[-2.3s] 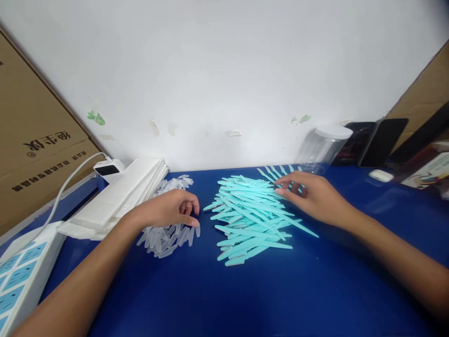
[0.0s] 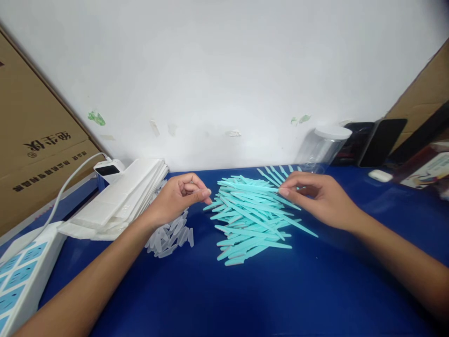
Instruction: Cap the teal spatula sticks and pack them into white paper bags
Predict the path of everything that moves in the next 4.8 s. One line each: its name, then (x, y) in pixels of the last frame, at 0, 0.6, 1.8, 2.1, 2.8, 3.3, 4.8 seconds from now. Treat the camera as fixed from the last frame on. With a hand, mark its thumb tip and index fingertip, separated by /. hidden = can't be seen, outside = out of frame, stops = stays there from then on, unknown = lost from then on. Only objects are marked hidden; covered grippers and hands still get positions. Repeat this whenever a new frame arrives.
translucent plastic cap: (199, 193) (200, 186) (212, 188) (211, 184) (215, 189) (217, 189) (223, 196)
left hand: (212, 191)/(204, 194) (205, 176)/(203, 188) (213, 185)/(210, 184) (213, 184)/(211, 180) (215, 186)/(210, 191) (217, 187)/(211, 193) (225, 196)/(218, 205)
right hand: (279, 191)/(282, 198) (280, 191)/(282, 198) (279, 193)/(283, 199) (281, 189)/(284, 197) (281, 191)/(284, 198) (281, 191)/(284, 198) (278, 201)/(280, 204)

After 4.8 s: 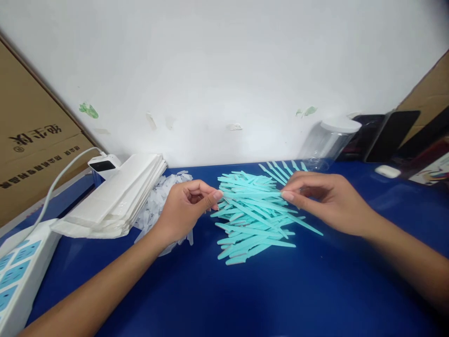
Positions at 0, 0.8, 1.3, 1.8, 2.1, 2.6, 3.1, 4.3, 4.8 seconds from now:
teal spatula stick: (255, 195) (300, 174) (300, 172) (300, 172) (300, 172) hidden hidden hidden hidden
translucent plastic cap: (224, 195) (294, 165) (295, 164) (295, 164) (295, 164) hidden hidden hidden hidden
teal spatula stick: hidden hidden hidden (262, 207) (258, 201) (261, 189) (261, 187) (261, 183) (260, 187)
translucent plastic cap: hidden hidden hidden (189, 197) (192, 196) (191, 195) (192, 180) (223, 188) (228, 193)
teal spatula stick: hidden hidden hidden (249, 229) (251, 245) stops
left hand: (226, 194)/(218, 203) (186, 206)/(180, 207) (190, 220)/(182, 214) (189, 210)/(184, 205) (191, 209)/(188, 204) (193, 200)/(196, 197) (207, 183)/(209, 179) (220, 190)/(220, 185) (224, 195)/(222, 190)
right hand: (282, 199)/(284, 203) (301, 180)/(307, 183) (283, 207)/(298, 210) (276, 214)/(286, 216) (278, 207)/(284, 212) (282, 190)/(288, 198) (284, 188)/(289, 197) (294, 179)/(285, 173) (288, 185)/(280, 180)

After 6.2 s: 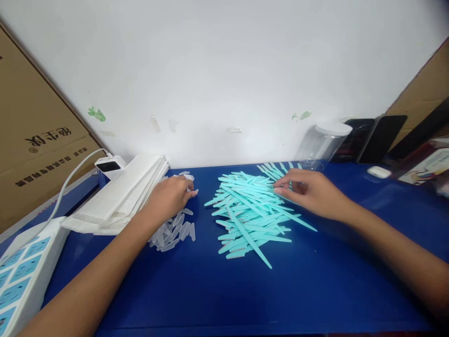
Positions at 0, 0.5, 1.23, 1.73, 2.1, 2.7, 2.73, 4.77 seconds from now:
teal spatula stick: hidden (256, 189) (258, 189) (254, 187) (252, 189) (252, 190) (252, 189) (286, 155)
translucent plastic cap: (194, 192) (195, 184) (209, 184) (211, 189) (215, 187) (219, 189) (219, 189) (265, 151)
left hand: (194, 191)/(192, 193) (199, 184)/(203, 182) (210, 179)/(211, 176) (217, 187)/(213, 175) (217, 188)/(215, 183) (217, 187)/(218, 186) (217, 187)/(217, 186) unknown
right hand: (276, 190)/(276, 190) (274, 189)/(276, 195) (276, 187)/(280, 196) (277, 187)/(280, 194) (277, 188)/(281, 196) (280, 185)/(283, 193) (280, 185)/(284, 193) (308, 158)/(309, 161)

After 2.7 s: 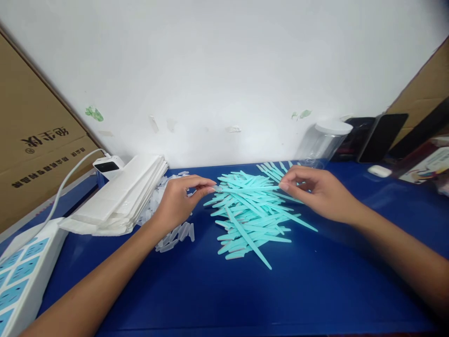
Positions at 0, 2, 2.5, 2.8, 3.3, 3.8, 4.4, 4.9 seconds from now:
teal spatula stick: (251, 189) (286, 154) (305, 177) hidden hidden hidden hidden hidden
translucent plastic cap: (218, 189) (265, 150) (300, 166) hidden hidden hidden hidden hidden
teal spatula stick: hidden hidden hidden hidden hidden (281, 190) (263, 191) (264, 197)
translucent plastic cap: hidden hidden hidden (192, 192) (194, 186) (199, 182) (225, 190) (230, 197)
right hand: (280, 184)/(284, 192) (308, 157)/(309, 160) (304, 180)/(308, 184) (290, 181)/(297, 187) (278, 187)/(282, 192) (286, 198)/(294, 199) (275, 196)/(275, 200) (274, 201)/(270, 204)

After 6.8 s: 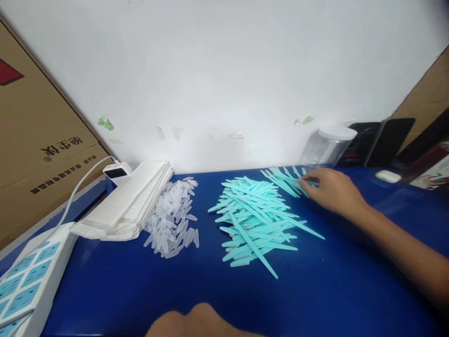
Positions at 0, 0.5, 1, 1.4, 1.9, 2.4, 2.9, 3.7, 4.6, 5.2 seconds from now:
teal spatula stick: hidden hidden hidden (250, 196) (263, 175) (262, 178) (254, 194) (253, 192) (255, 191) (253, 195)
translucent plastic cap: hidden hidden hidden hidden (189, 197) (199, 192) (219, 197) (220, 195) (221, 198) (223, 201)
teal spatula stick: (254, 247) (254, 247) (254, 247) (254, 247) (255, 261) (253, 269) stops
right hand: (301, 180)/(302, 183) (301, 179)/(300, 180) (292, 181)/(291, 185) (263, 196)/(267, 202) (280, 182)/(284, 188) (283, 184)/(288, 190) (278, 192)/(281, 198) (279, 190)/(282, 194) (286, 184)/(287, 184) (282, 189)/(282, 189)

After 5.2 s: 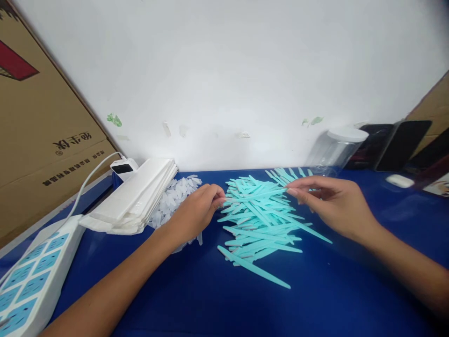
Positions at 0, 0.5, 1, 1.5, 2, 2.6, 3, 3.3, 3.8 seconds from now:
teal spatula stick: (258, 195) (259, 190) (257, 195) (258, 196) (296, 175) hidden hidden hidden hidden
translucent plastic cap: (227, 199) (230, 193) (231, 195) (233, 197) (277, 174) hidden hidden hidden hidden
teal spatula stick: hidden hidden hidden hidden hidden hidden (264, 212) (265, 207) (268, 200)
translucent plastic cap: hidden hidden hidden hidden hidden hidden (207, 183) (212, 183) (218, 187)
left hand: (223, 199)/(221, 203) (225, 191)/(223, 196) (226, 194)/(224, 200) (225, 196)/(224, 198) (191, 188)/(186, 189) (187, 181)/(187, 183) (208, 184)/(208, 183) (212, 187)/(215, 178) (217, 190)/(217, 187)
right hand: (289, 190)/(288, 190) (290, 189)/(290, 187) (283, 199)/(282, 197) (282, 200)/(281, 199) (308, 177)/(309, 180) (283, 205)/(288, 207) (280, 211)/(286, 212) (281, 205)/(286, 209) (284, 201)/(287, 204)

